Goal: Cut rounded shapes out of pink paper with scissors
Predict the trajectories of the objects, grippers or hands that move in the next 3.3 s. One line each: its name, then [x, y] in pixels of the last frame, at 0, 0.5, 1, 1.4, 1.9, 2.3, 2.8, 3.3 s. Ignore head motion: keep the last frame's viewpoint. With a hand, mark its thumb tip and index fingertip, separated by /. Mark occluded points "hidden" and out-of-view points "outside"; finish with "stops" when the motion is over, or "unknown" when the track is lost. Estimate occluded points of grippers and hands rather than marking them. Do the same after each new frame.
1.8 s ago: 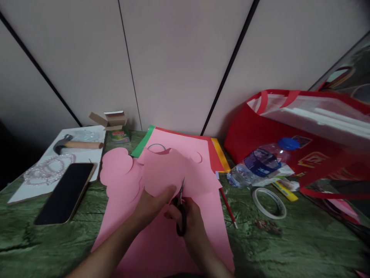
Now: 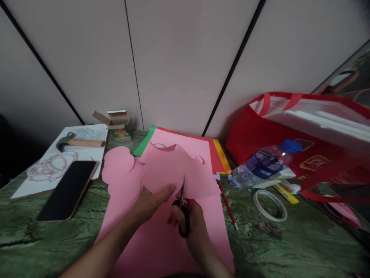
pink paper piece with curved edges: [173, 171] [174, 170] [174, 169] [175, 169] [174, 167] [182, 171] stops
left hand: [172, 185]/[166, 192] [172, 185]/[169, 186] [171, 183]/[167, 186] [172, 180]/[168, 186] [173, 181]/[170, 191] [176, 187]/[174, 189] [177, 188]/[176, 191] [177, 188]/[174, 197]
right hand: [172, 207]/[172, 205] [173, 208]/[172, 205] [173, 208]/[174, 216] [173, 208]/[175, 218] [170, 207]/[174, 202] [170, 205]/[176, 203] stops

